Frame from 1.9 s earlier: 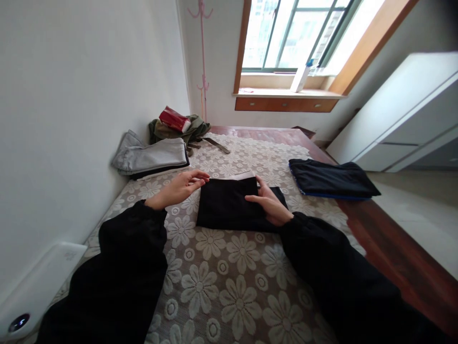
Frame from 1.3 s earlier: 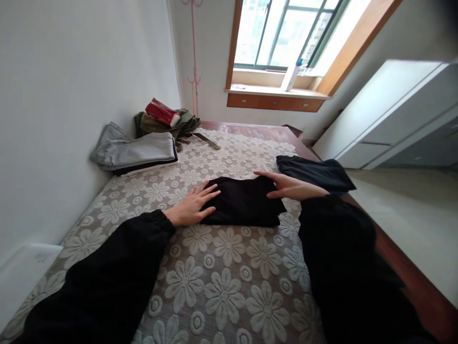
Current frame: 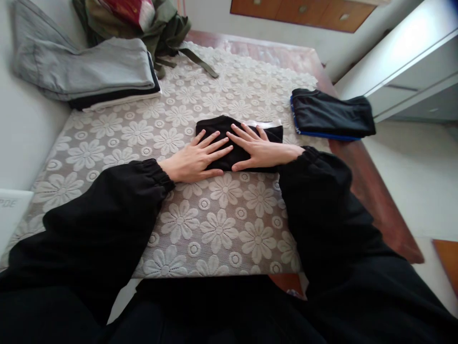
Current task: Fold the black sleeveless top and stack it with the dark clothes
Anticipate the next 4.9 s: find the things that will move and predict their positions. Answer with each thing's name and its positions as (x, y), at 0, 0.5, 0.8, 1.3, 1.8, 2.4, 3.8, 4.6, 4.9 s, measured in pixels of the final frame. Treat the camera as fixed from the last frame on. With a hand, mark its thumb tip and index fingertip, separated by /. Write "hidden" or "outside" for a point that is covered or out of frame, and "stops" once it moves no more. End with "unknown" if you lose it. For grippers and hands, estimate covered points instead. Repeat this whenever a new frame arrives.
black sleeveless top: (238, 144) (238, 144) (238, 144) (238, 144) (238, 144) (238, 144) (235, 144) (208, 99) (217, 86)
left hand: (222, 175)/(234, 150) (222, 173)/(235, 154) (220, 173)/(234, 153) (221, 164)/(232, 149) (215, 153)/(224, 138) (214, 151)/(216, 129) (217, 142)/(215, 123) (209, 102)/(199, 49) (200, 89)/(189, 8)
right hand: (233, 170)/(224, 132) (231, 174)/(225, 137) (231, 174)/(226, 139) (240, 152)/(231, 137) (241, 149)/(234, 133) (242, 147)/(239, 130) (242, 148)/(238, 130) (243, 171)/(219, 177) (237, 150)/(216, 137)

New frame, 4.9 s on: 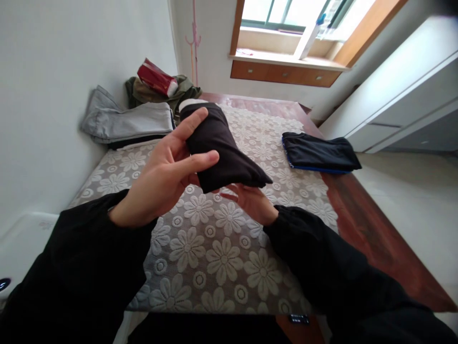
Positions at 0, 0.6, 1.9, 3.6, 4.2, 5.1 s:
black sleeveless top: (222, 153) (236, 169) (239, 170) hidden (332, 142) (323, 147)
left hand: (211, 152)/(206, 109) (215, 173)/(214, 154) (211, 175)/(215, 157) (217, 175)/(220, 165) (217, 176)/(220, 167) (217, 177)/(220, 169)
right hand: (237, 183)/(220, 172) (257, 170)/(259, 163) unknown

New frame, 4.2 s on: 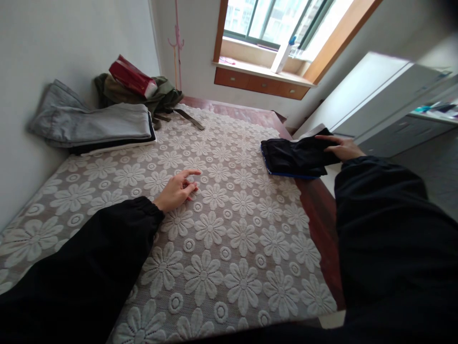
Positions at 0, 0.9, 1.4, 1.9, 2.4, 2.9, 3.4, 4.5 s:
left hand: (198, 186)/(201, 175) (198, 186)/(202, 177) (199, 186)/(202, 178) (199, 187)/(202, 179) (198, 188)/(202, 179) (197, 188)/(202, 179) (198, 188)/(203, 181) (130, 119)/(136, 118)
right hand: (322, 151)/(315, 137) (315, 157)/(313, 149) (293, 143)/(290, 135) (264, 150)/(267, 140) (278, 152)/(285, 145) (264, 153)/(271, 143) (262, 153)/(270, 142) (247, 149)/(247, 138)

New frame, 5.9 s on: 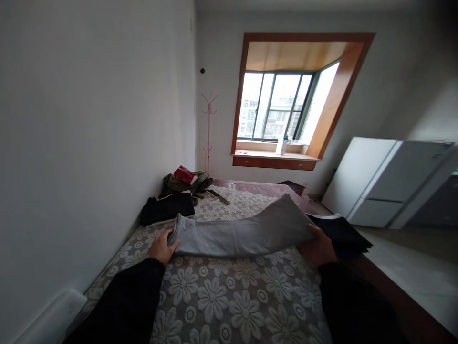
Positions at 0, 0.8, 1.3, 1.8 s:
light gray garment: (240, 235) (230, 224) (225, 233) (232, 232)
left hand: (176, 241)/(173, 232) (170, 213)/(167, 204) (174, 214)/(175, 212) (157, 231)/(154, 230)

